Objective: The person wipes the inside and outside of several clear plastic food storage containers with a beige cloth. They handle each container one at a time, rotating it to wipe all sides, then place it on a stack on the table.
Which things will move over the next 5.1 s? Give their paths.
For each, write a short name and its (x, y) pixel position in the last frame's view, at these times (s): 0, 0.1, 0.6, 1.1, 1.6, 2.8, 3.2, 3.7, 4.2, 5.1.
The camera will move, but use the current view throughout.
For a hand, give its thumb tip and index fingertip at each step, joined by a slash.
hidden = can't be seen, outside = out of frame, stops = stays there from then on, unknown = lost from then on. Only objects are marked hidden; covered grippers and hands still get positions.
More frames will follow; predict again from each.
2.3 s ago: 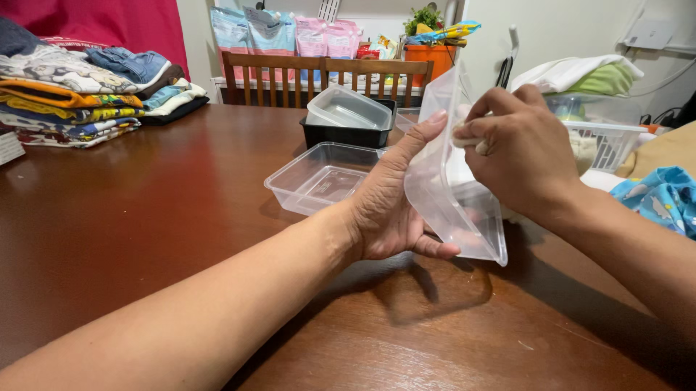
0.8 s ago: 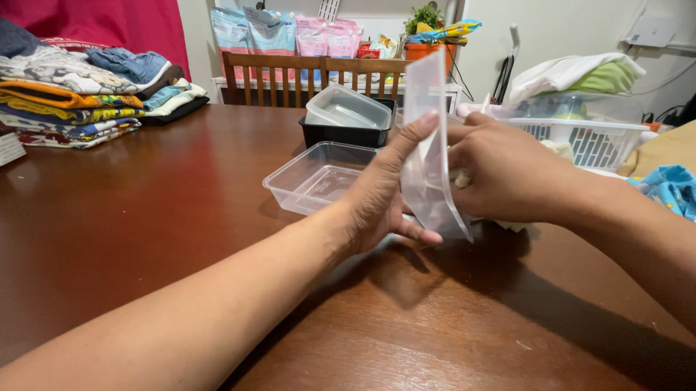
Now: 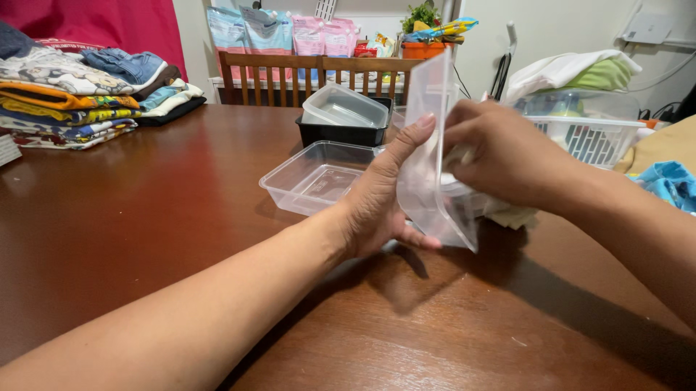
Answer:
clear plastic food container: (435, 161) (443, 167) (451, 170) (429, 155) (411, 145) (414, 152) (439, 167) (444, 177) (413, 146) (444, 175)
beige cloth: (500, 206) (499, 185) (497, 134) (463, 130) (439, 152) (449, 187) (467, 161) (491, 195) (479, 204) (488, 188)
left hand: (429, 119)/(447, 138) (430, 120)/(468, 143) (450, 124)/(470, 152) (410, 103)/(458, 151) (370, 90)/(448, 132) (375, 101)/(444, 143) (414, 110)/(475, 146) (434, 131)/(465, 163) (396, 116)/(438, 148) (427, 134)/(453, 154)
right hand: (452, 167)/(440, 160) (462, 144)/(456, 131) (473, 101)/(481, 97) (428, 143)/(433, 104) (428, 181)/(406, 153) (436, 194)/(412, 176) (444, 151)/(437, 126) (449, 161)/(454, 151) (427, 178)/(430, 179) (452, 139)/(457, 143)

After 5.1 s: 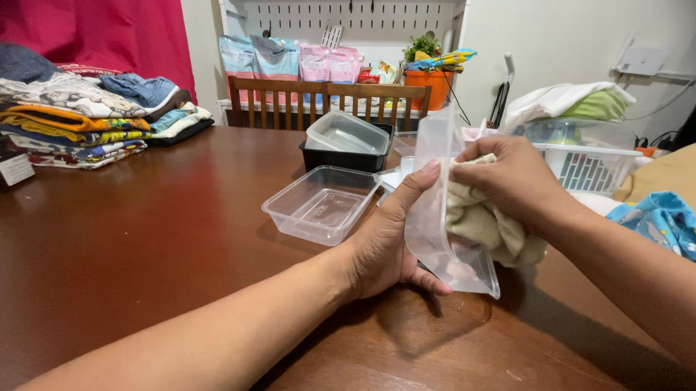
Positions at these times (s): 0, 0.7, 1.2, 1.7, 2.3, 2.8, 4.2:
clear plastic food container: (444, 206) (420, 189) (412, 184) (417, 188) (415, 188) (438, 206) (430, 194)
beige cloth: (487, 217) (483, 252) (456, 231) (470, 257) (446, 225) (466, 191) (461, 207)
left hand: (426, 169)/(453, 185) (399, 154)/(430, 184) (392, 153)/(437, 193) (399, 154)/(435, 194) (385, 147)/(450, 178) (416, 156)/(473, 200) (405, 151)/(457, 184)
right hand: (452, 169)/(457, 173) (442, 250)/(434, 251) (419, 217)/(417, 208) (420, 258)/(402, 228) (410, 194)/(414, 179) (441, 159)/(451, 146) (434, 190)/(439, 168)

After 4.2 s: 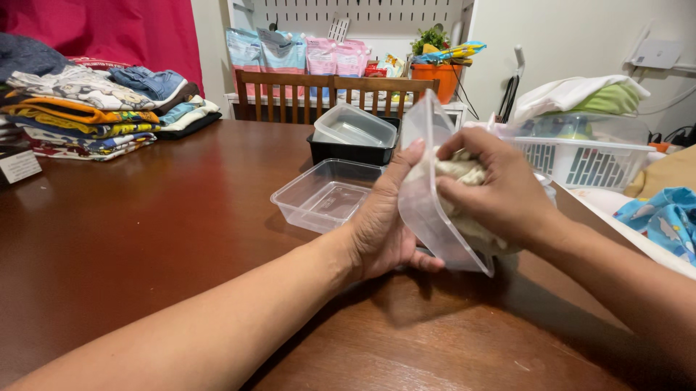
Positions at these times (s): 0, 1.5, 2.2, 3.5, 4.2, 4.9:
clear plastic food container: (437, 187) (491, 175) (448, 162) (432, 183) (428, 192) (423, 202)
beige cloth: (468, 201) (541, 209) (517, 215) (458, 162) (440, 168) (439, 186)
left hand: (414, 144)/(465, 177) (372, 130)/(400, 148) (378, 127)/(390, 133) (393, 143)/(392, 134) (401, 146)/(405, 138) (404, 153)/(417, 151)
right hand: (441, 184)/(446, 162) (545, 119)/(512, 120) (518, 133)/(498, 141) (440, 173)/(443, 148) (420, 183)/(421, 161) (420, 200)/(414, 174)

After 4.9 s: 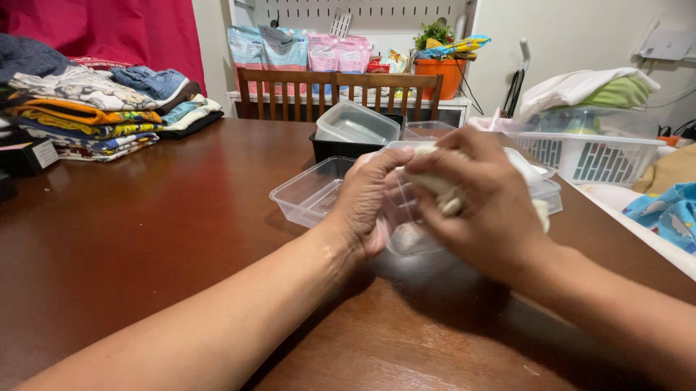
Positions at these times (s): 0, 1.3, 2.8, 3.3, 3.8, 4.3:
clear plastic food container: (424, 201) (438, 198) (461, 210) (448, 185) (441, 178) (448, 182)
beige cloth: (440, 185) (456, 164) (533, 172) (523, 166) (529, 190) (536, 194)
left hand: (404, 152)/(418, 150) (412, 153)/(420, 149) (398, 158)/(427, 162) (382, 142)/(405, 142) (370, 141)/(387, 139) (371, 129)/(386, 141)
right hand: (421, 199)/(415, 173) (431, 176)/(435, 156) (495, 136)/(490, 141) (494, 136)/(494, 118) (495, 138)/(494, 126) (504, 144)/(494, 149)

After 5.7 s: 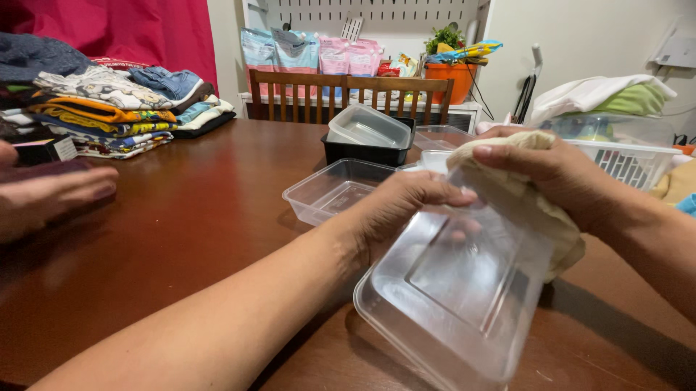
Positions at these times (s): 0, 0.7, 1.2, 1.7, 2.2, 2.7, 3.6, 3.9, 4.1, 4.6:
clear plastic food container: (457, 277) (445, 212) (416, 187) (458, 217) (423, 196) (403, 171) (429, 202) (398, 181) (384, 169) (427, 186)
beige cloth: (527, 201) (511, 185) (506, 222) (531, 180) (502, 214) (500, 222) (502, 207) (490, 233) (486, 230) (537, 198)
left hand: (469, 198)/(480, 190) (414, 146)/(404, 133) (375, 130)/(355, 120) (439, 161)/(427, 134) (390, 138)/(379, 105) (373, 118)/(364, 97) (411, 145)/(395, 119) (370, 127)/(359, 102) (354, 115)/(355, 92) (329, 87)/(344, 119)
right hand: (477, 150)/(462, 148) (487, 139)/(476, 141) (463, 151)/(449, 156) (507, 107)/(495, 117) (468, 145)/(457, 150) (459, 152)/(438, 152) (487, 134)/(466, 142) (457, 168)/(437, 173) (452, 189)/(442, 192) (499, 141)/(484, 130)

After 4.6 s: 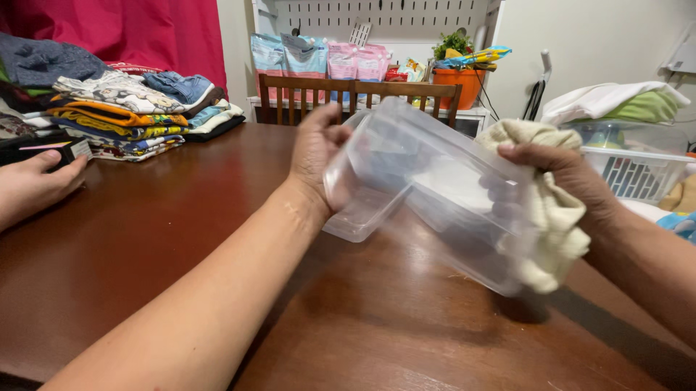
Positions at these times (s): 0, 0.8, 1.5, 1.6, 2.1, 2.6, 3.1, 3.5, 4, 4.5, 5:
clear plastic food container: (433, 193) (452, 261) (431, 211) (423, 201) (440, 232) (430, 196) (462, 233) (459, 202) (457, 156) (444, 189) (427, 183)
beige cloth: (544, 206) (549, 207) (460, 168) (442, 189) (476, 166) (450, 198) (517, 150) (555, 184) (524, 215) (506, 198) (448, 236)
left hand: (336, 94)/(351, 125) (456, 206)/(479, 203) (423, 155)/(438, 138) (411, 139)/(425, 139) (435, 154)/(461, 139) (412, 137)/(422, 124) (449, 159)/(470, 141) (426, 136)/(461, 128) (416, 134)/(409, 125) (438, 133)/(478, 133) (374, 127)/(425, 140)
right hand: (505, 149)/(491, 137) (501, 159)/(491, 156) (450, 186)/(445, 148) (438, 207)/(423, 175) (461, 183)/(453, 160) (438, 219)/(429, 183) (500, 150)/(504, 131) (555, 125)/(522, 128) (500, 134)/(463, 146) (522, 99)/(464, 132) (442, 259)/(407, 235)

